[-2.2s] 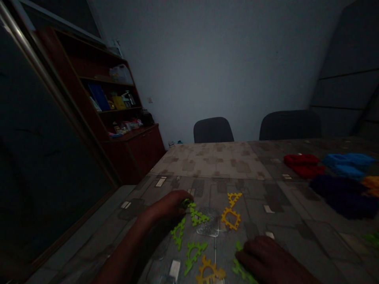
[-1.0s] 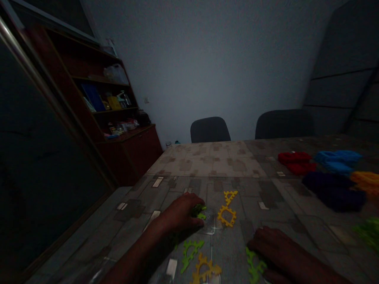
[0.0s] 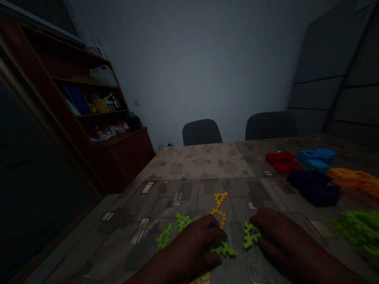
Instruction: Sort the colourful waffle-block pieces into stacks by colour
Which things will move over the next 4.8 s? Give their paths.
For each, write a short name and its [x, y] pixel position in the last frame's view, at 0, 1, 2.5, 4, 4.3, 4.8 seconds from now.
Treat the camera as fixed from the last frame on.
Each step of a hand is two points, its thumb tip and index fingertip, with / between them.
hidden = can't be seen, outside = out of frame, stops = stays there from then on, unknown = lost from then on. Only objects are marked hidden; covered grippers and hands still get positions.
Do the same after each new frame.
yellow triangular waffle piece: [220, 198] [220, 198] [220, 200] [252, 215] [266, 198] [244, 221]
yellow triangular waffle piece: [203, 278] [203, 278] [203, 278] [206, 245] [248, 222] [243, 225]
green triangular waffle piece: [250, 234] [223, 251] stops
left hand: [219, 265]/[229, 247] [190, 216]/[195, 207] [178, 215]/[186, 207] [205, 247]/[207, 237] [244, 234]/[243, 214] [209, 215]/[212, 211]
right hand: [261, 238]/[253, 237] [234, 263]/[224, 240] [227, 200]/[219, 197] [261, 222]/[262, 223] [274, 205]/[271, 201] [254, 229]/[251, 227]

